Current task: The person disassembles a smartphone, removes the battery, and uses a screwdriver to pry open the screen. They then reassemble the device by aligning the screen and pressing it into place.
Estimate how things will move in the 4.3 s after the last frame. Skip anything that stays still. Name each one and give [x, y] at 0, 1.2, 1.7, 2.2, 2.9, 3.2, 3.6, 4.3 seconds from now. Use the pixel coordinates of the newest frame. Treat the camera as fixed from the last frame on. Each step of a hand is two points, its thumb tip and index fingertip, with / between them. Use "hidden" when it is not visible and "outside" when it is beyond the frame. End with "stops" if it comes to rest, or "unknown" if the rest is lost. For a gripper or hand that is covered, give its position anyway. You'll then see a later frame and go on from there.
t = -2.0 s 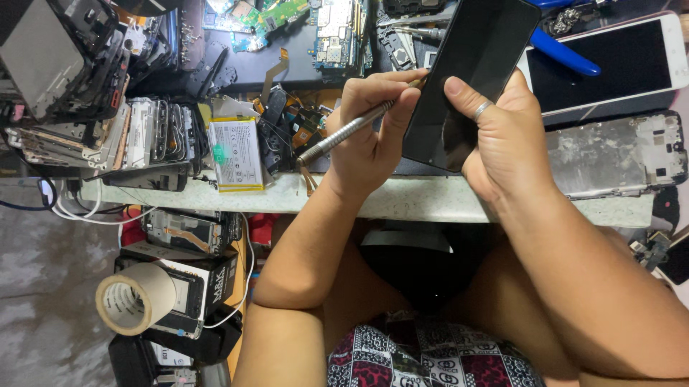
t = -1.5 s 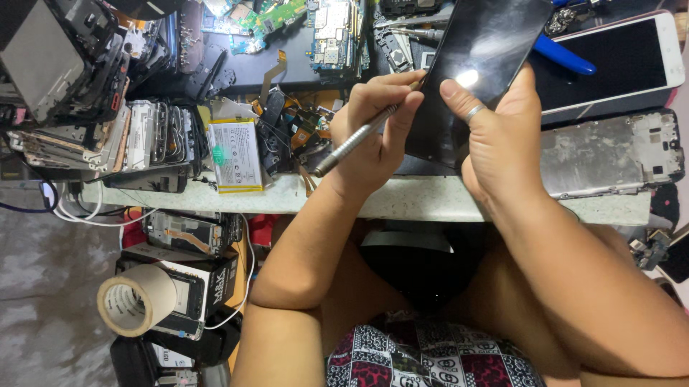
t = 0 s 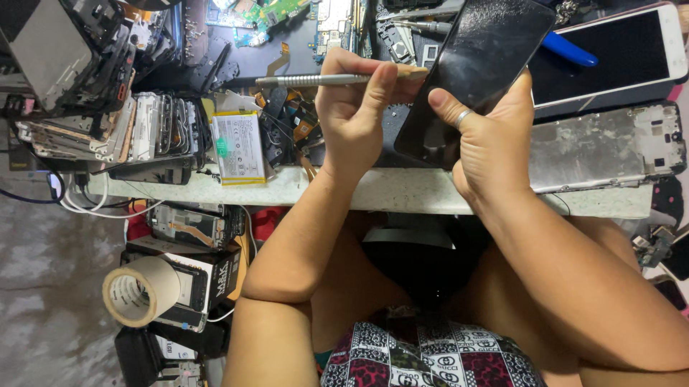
black smartphone screen assembly: [474, 80] [479, 67] [478, 65] [474, 73] [426, 124] [403, 131] [406, 160] [409, 167]
silver precision craft knife: [336, 78] [350, 112] [333, 77] [335, 82] [308, 113] [319, 157] [343, 204] [369, 211]
left hand: [387, 70]/[377, 69] [404, 89]/[387, 86] [378, 70]/[370, 66] [378, 72]/[371, 69] [335, 76]/[343, 48] [362, 143]/[353, 120] [382, 194]/[365, 182] [384, 208]/[383, 199]
right hand: [431, 94]/[483, 44] [427, 94]/[497, 40] [427, 94]/[485, 35] [430, 95]/[483, 38] [430, 134]/[411, 112] [422, 133]/[400, 127] [422, 180]/[421, 125] [415, 149]/[415, 137]

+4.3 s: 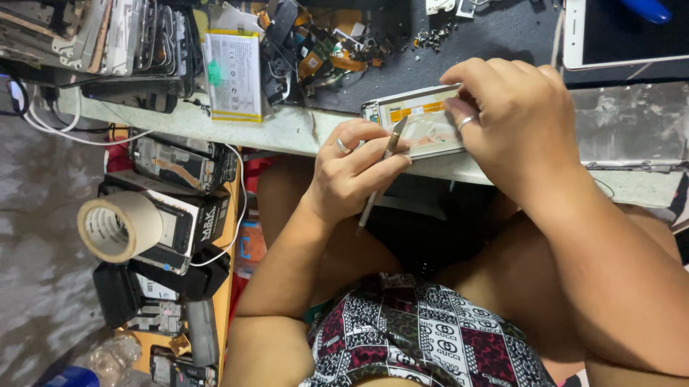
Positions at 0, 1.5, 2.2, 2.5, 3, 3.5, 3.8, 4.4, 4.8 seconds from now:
black smartphone screen assembly: [436, 121] [432, 119] [437, 119] [438, 118] [439, 118] [434, 118] [430, 118] [433, 114] [434, 101]
silver precision craft knife: [383, 170] [367, 168] [368, 158] [366, 159] [374, 156] [367, 155] [369, 155] [367, 156] [351, 150]
left hand: [400, 168]/[401, 157] [399, 157]/[394, 153] [407, 154]/[397, 139] [402, 151]/[393, 141] [403, 148]/[401, 139] [399, 150]/[393, 136] [400, 151]/[395, 137] [402, 147]/[394, 135] [388, 123]/[381, 111]
right hand: [446, 101]/[449, 85] [426, 88]/[411, 74] [423, 91]/[416, 71] [420, 86]/[417, 68] [412, 96]/[415, 74] [430, 73]/[431, 54] [434, 104]/[430, 88] [410, 137]/[410, 114] [431, 124]/[431, 102]

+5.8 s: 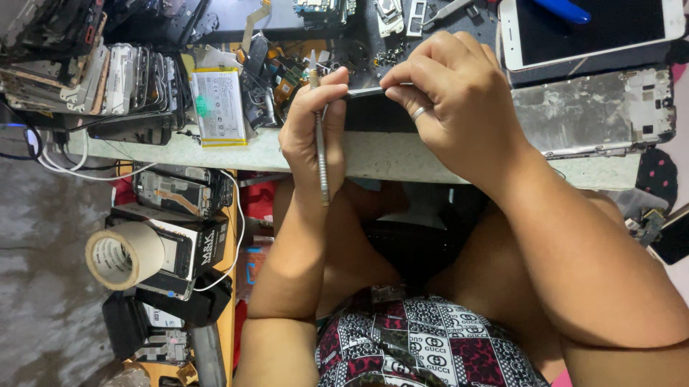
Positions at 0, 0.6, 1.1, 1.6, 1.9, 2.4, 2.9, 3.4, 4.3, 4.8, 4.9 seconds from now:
black smartphone screen assembly: [393, 109] [393, 109] [393, 108] [392, 108] [392, 108] [396, 108] [395, 108] [396, 109] [389, 93] stops
silver precision craft knife: [320, 131] [317, 133] [316, 134] [317, 134] [317, 134] [319, 134] [319, 134] [320, 134] [287, 122] [300, 128] [303, 127]
left hand: [340, 98]/[341, 88] [336, 101]/[337, 87] [335, 101]/[338, 88] [335, 100]/[338, 89] [336, 101]/[339, 89] [340, 101]/[341, 89] [340, 102]/[341, 90] [339, 103]/[339, 90] [321, 88]/[311, 71] [352, 102]/[319, 99] [354, 101]/[321, 101]
right hand: [394, 94]/[396, 92] [390, 93]/[398, 88] [397, 91]/[406, 86] [396, 95]/[405, 88] [393, 94]/[407, 87] [391, 93]/[411, 91] [391, 93]/[411, 89] [395, 94]/[408, 89] [412, 69]/[410, 67] [410, 68]/[408, 62] [406, 71]/[408, 62]

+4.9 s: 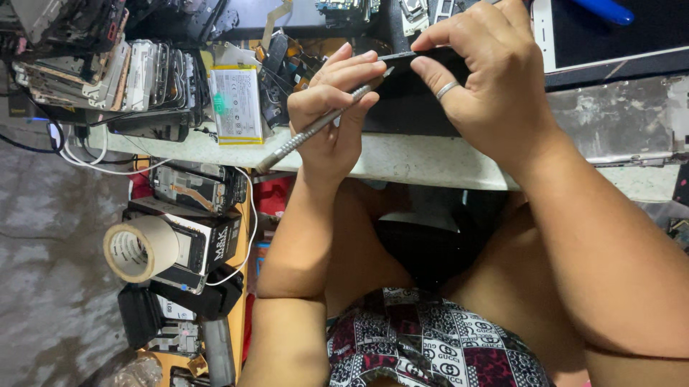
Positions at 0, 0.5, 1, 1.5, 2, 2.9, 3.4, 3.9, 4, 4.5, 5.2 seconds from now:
silver precision craft knife: [323, 120] [333, 126] [341, 136] [354, 140] [333, 117] [327, 113] [325, 136] [337, 153] [335, 151] [335, 144] [344, 147]
left hand: [375, 95]/[342, 94] [380, 95]/[346, 99] [388, 96]/[357, 103] [398, 95]/[368, 106] [392, 86]/[357, 87] [387, 90]/[354, 89] [374, 110]/[349, 100] [380, 114]/[360, 113] [383, 112]/[364, 113] [385, 105]/[362, 108] [387, 105]/[365, 110]
right hand: [429, 66]/[431, 56] [424, 66]/[434, 58] [420, 65]/[434, 60] [423, 62]/[434, 68] stops

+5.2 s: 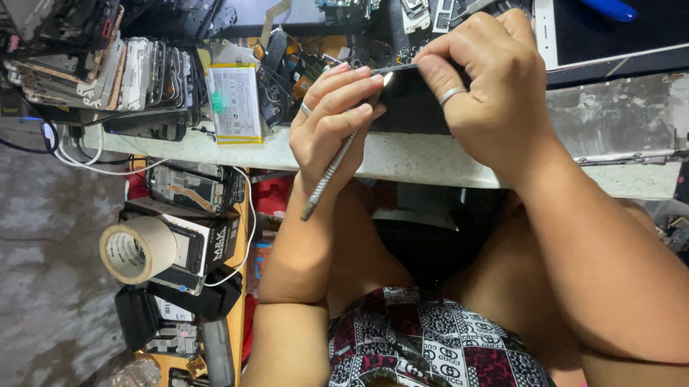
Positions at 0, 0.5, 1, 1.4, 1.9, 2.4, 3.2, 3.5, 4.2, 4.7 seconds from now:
silver precision craft knife: [344, 147] [356, 161] [343, 146] [332, 130] [370, 166] [335, 129] [353, 163] [372, 164] [332, 120] [318, 68]
left hand: [387, 105]/[365, 110] [394, 108]/[375, 117] [391, 99]/[364, 111] [390, 95]/[362, 104] [397, 103]/[378, 123] [395, 96]/[369, 100] [399, 104]/[374, 114] [395, 105]/[375, 127] [395, 90]/[366, 92] [392, 73]/[368, 64]
right hand: [435, 61]/[431, 71] [426, 69]/[428, 74] [429, 73]/[428, 78] [426, 71]/[430, 78] [430, 69]/[433, 76] [432, 74]/[433, 79] [427, 72]/[433, 80] [429, 69]/[432, 77] [435, 75]/[435, 77] [435, 77]/[435, 79]

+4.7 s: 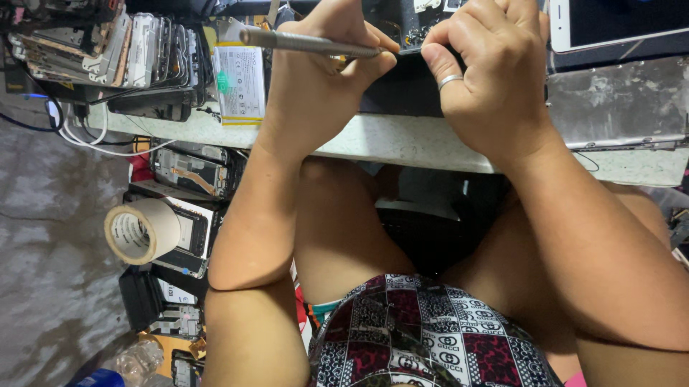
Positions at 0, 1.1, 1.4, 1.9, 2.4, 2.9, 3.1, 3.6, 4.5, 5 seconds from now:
black smartphone screen assembly: [418, 80] [420, 63] [425, 56] [428, 62] [420, 62] [423, 65] [424, 62] [426, 65] [434, 59] [429, 61]
silver precision craft knife: [318, 45] [345, 131] [349, 130] [366, 148] [329, 108] [340, 134] [370, 142] [346, 107] [327, 16] [336, 16]
left hand: [395, 52]/[370, 42] [385, 73]/[361, 84] [388, 74]/[366, 86] [392, 78]/[369, 98] [387, 61]/[371, 55] [386, 73]/[374, 69] [387, 73]/[372, 100] [392, 66]/[384, 55] [389, 45]/[380, 39] [384, 46]/[379, 37]
right hand: [440, 56]/[440, 59] [429, 53]/[442, 37] [433, 67]/[442, 35] [436, 67]/[449, 41] [444, 71]/[452, 49] [445, 70]/[449, 47] [442, 67]/[448, 42] [437, 66]/[444, 43] [439, 64]/[446, 50] [434, 73]/[447, 55]

